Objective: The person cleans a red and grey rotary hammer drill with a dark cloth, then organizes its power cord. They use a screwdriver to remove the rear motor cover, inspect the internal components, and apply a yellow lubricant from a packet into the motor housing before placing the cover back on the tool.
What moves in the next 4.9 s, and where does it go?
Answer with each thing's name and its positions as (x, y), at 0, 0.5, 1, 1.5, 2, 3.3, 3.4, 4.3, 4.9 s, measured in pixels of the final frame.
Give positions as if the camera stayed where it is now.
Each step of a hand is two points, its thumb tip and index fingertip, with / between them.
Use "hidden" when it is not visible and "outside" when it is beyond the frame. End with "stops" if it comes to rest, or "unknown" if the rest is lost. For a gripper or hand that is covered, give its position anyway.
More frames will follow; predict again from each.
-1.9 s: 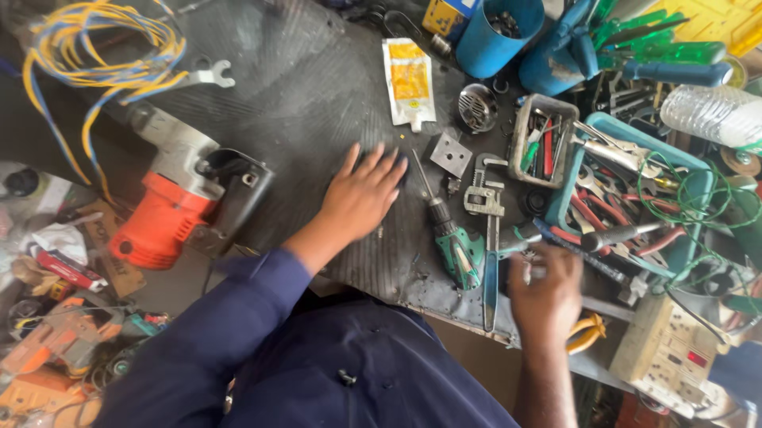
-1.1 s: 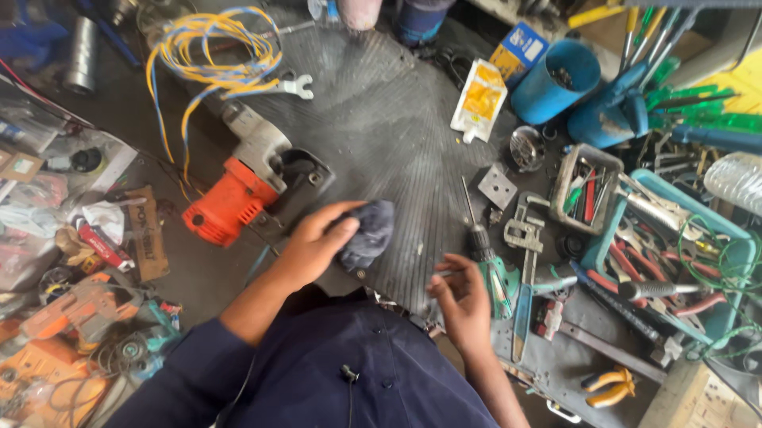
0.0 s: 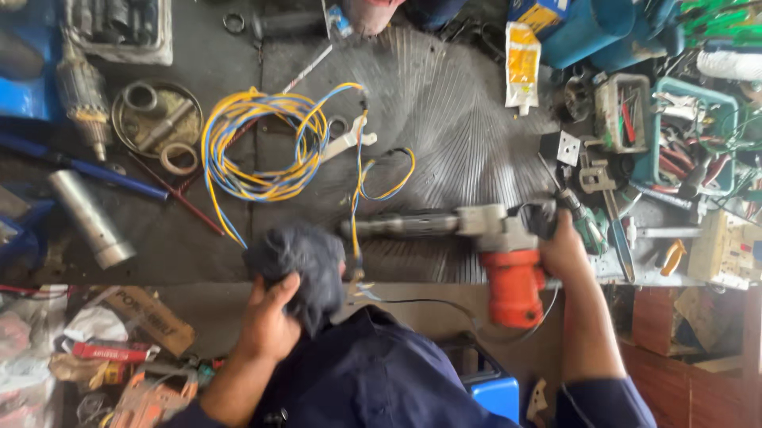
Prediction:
red and grey rotary hammer drill: (506, 247) (517, 251) (521, 254) (519, 255) (520, 260) (514, 256) (513, 253) (492, 229) (496, 230)
dark cloth: (300, 267) (342, 245) (411, 184) (404, 157) (434, 179) (401, 191) (388, 215) (336, 272) (366, 211)
left hand: (302, 286)/(288, 241) (328, 270)/(322, 236) (379, 212)/(398, 182) (399, 201)/(399, 161) (396, 224)/(423, 202) (363, 221)/(370, 179) (341, 236)/(354, 202) (296, 257)/(297, 240) (323, 218)/(348, 186)
right hand: (523, 224)/(555, 204) (525, 227)/(560, 201) (524, 230)/(553, 198) (527, 230)/(558, 197) (526, 232)/(557, 197) (523, 230)/(557, 200) (523, 227)/(558, 198) (522, 217)/(556, 187) (528, 220)/(565, 196)

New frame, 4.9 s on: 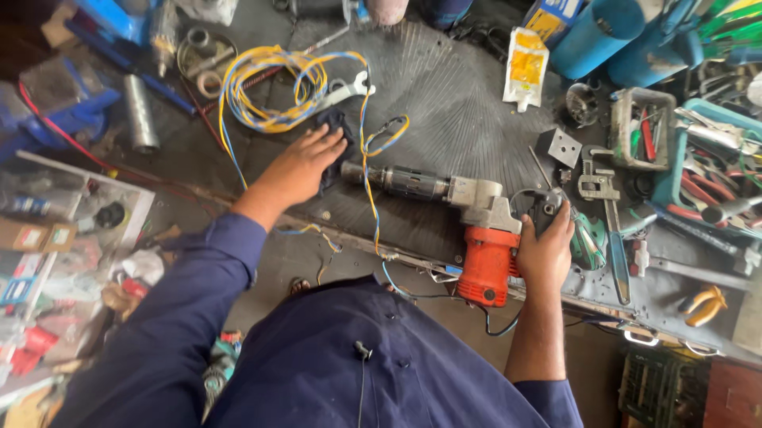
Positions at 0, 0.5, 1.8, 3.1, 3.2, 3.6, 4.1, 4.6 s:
dark cloth: (333, 137) (294, 222) (152, 160) (152, 160) (152, 160) hidden hidden hidden
yellow and blue power cord: (274, 89) (274, 89) (293, 84) (288, 254) (315, 293) (242, 193) (424, 359) (338, 273)
left hand: (319, 165)/(345, 141) (303, 237)/(326, 229) (293, 62)/(285, 33) (267, 307)/(282, 322) (285, 297)/(313, 308) (194, 188)/(213, 128) (420, 406)/(419, 407) (410, 384)/(425, 347)
right hand: (524, 219)/(569, 202) (546, 232)/(595, 232) (388, 343)/(405, 334) (315, 296)/(313, 281) (339, 280)/(345, 269) (331, 341)/(340, 335) (476, 354)/(484, 351) (444, 372)/(450, 363)

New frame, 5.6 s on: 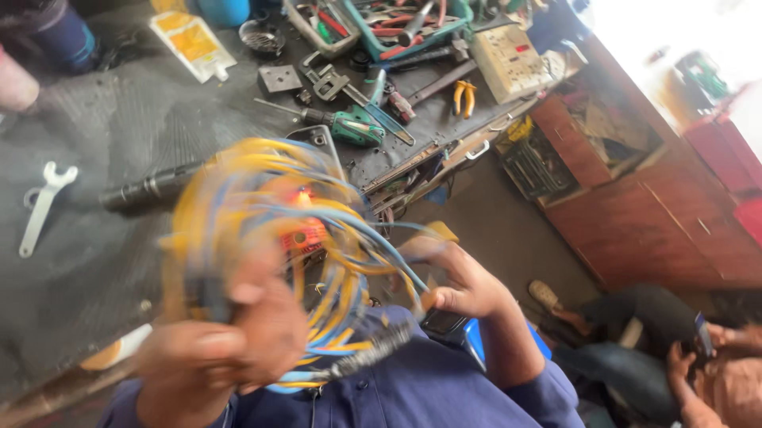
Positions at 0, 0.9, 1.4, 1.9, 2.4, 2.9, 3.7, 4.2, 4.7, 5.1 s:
red and grey rotary hammer drill: (280, 196) (280, 196) (280, 196) (280, 196) (280, 196) (280, 196) (269, 179) stops
dark cloth: outside outside outside outside outside outside outside outside outside (124, 311)
yellow and blue power cord: (274, 256) (334, 261) (406, 161) (349, 122) (338, 174) (312, 126) (328, 92) stops
pipe wrench with blue handle: (343, 90) (343, 90) (343, 90) (343, 90) (343, 90) (342, 90) (460, 187) (422, 154) (152, 286) (96, 300)
left hand: (227, 330)/(244, 297) (404, 320)/(349, 332) (393, 181)/(371, 116) (423, 172)/(301, 140) (341, 193)/(318, 185) (306, 153)/(294, 135) (234, 152)/(214, 159) outside outside (83, 329)/(31, 318)
right hand: (434, 297)/(400, 261) (368, 308)/(350, 259) (424, 168)/(416, 154) (359, 105)/(361, 73) (388, 141)/(370, 100) (379, 130)/(387, 144) (465, 207)/(467, 211) (428, 185)/(415, 197) (197, 300)/(212, 311) (145, 335)/(164, 347)

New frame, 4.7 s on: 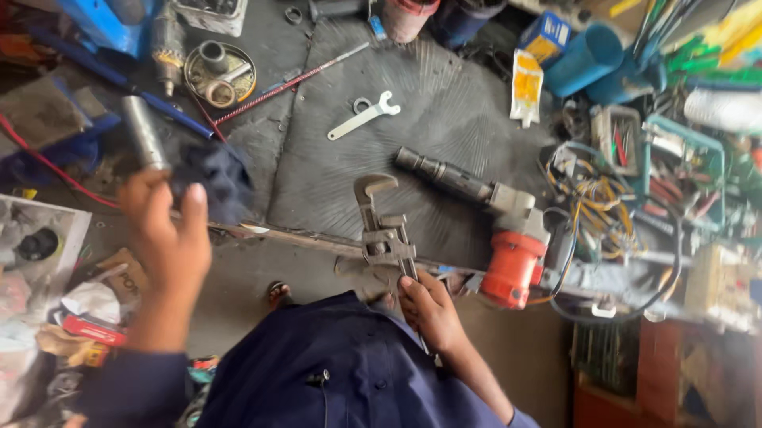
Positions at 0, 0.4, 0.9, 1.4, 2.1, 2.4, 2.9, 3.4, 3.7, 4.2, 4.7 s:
dark cloth: (214, 181) (343, 233) (324, 251) (324, 226) (279, 145) stops
pipe wrench with blue handle: (388, 241) (358, 223) (351, 249) (361, 253) (387, 241) (267, 258) (178, 259) hidden hidden hidden hidden
left hand: (201, 191)/(184, 189) (357, 246)/(326, 204) (318, 261)/(311, 229) (315, 252)/(331, 229) (315, 313)/(317, 268) (212, 297)/(202, 293) (196, 279)/(186, 296) (204, 249)/(204, 250) (294, 305)/(297, 311) (362, 167)/(366, 160) (391, 279)/(394, 271)
right hand: (405, 278)/(407, 294) (366, 275)/(365, 292) (359, 292)/(346, 304) (370, 298)/(359, 315) (319, 277)/(330, 263) (326, 331)/(322, 306) (350, 332)/(353, 309) (353, 341)/(358, 321) (319, 337)/(316, 320) (297, 330)/(292, 315) (515, 321)/(524, 310)

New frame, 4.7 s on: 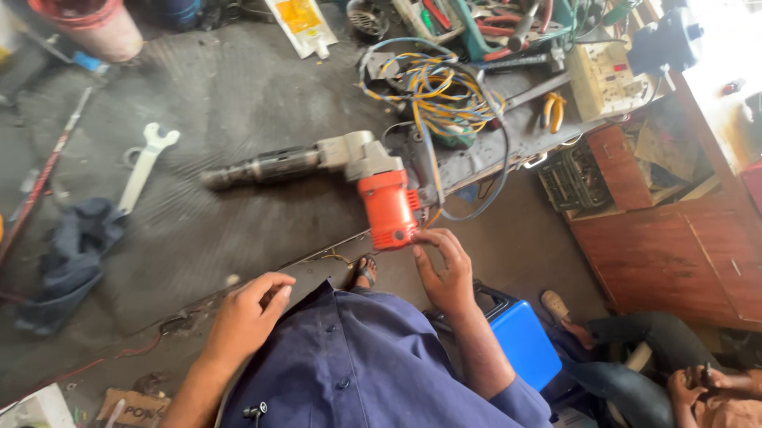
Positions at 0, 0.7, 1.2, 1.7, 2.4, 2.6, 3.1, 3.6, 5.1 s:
red and grey rotary hammer drill: (379, 172) (372, 177) (390, 165) (364, 154) (349, 145) (358, 154) (369, 190) (367, 169) (347, 124)
yellow and blue power cord: (443, 95) (446, 98) (462, 92) (449, 85) stops
left hand: (285, 291)/(286, 280) (387, 237)/(410, 219) (419, 222)/(424, 155) (405, 181)/(352, 114) (367, 175)/(346, 110) (375, 189)/(349, 112) (392, 225)/(362, 151) (383, 203)/(365, 127) (377, 153)/(324, 78)
right hand: (415, 250)/(416, 236) (458, 204)/(452, 198) (450, 181)/(445, 179) (444, 142)/(435, 149) (447, 193)/(483, 142) (380, 200)/(417, 135) (375, 220)/(403, 152) (369, 194)/(400, 140) (367, 165)/(379, 79)

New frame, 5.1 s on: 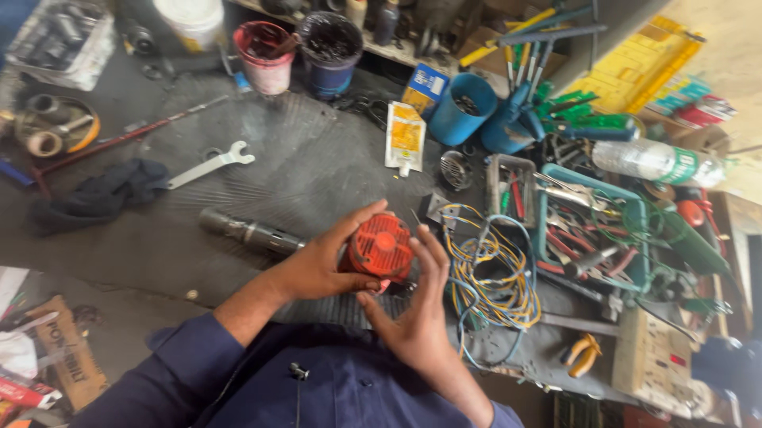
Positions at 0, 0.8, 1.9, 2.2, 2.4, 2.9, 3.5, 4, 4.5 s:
red and grey rotary hammer drill: (373, 250) (371, 256) (366, 256) (363, 262) (364, 266) (363, 280) (353, 287) stops
dark cloth: (105, 194) (105, 194) (105, 194) (126, 182) (137, 187) (190, 131) (190, 142) (192, 147) (190, 154)
flat silver pin spanner: (210, 166) (210, 166) (210, 166) (210, 166) (210, 166) (210, 166) (220, 193) (231, 200) (233, 203)
left hand: (377, 291)/(379, 205) (313, 325)/(329, 300) outside/(191, 421) (129, 207)/(100, 158) (125, 211)/(117, 189) (193, 163)/(193, 156) (219, 184)/(227, 170) (236, 186)/(242, 157) (234, 181)/(232, 165)
right hand: (363, 296)/(415, 239) (374, 289)/(402, 208) (389, 298)/(408, 198) (401, 275)/(419, 204) (413, 257)/(428, 210) (421, 255)/(432, 224) (419, 262)/(434, 240) stops

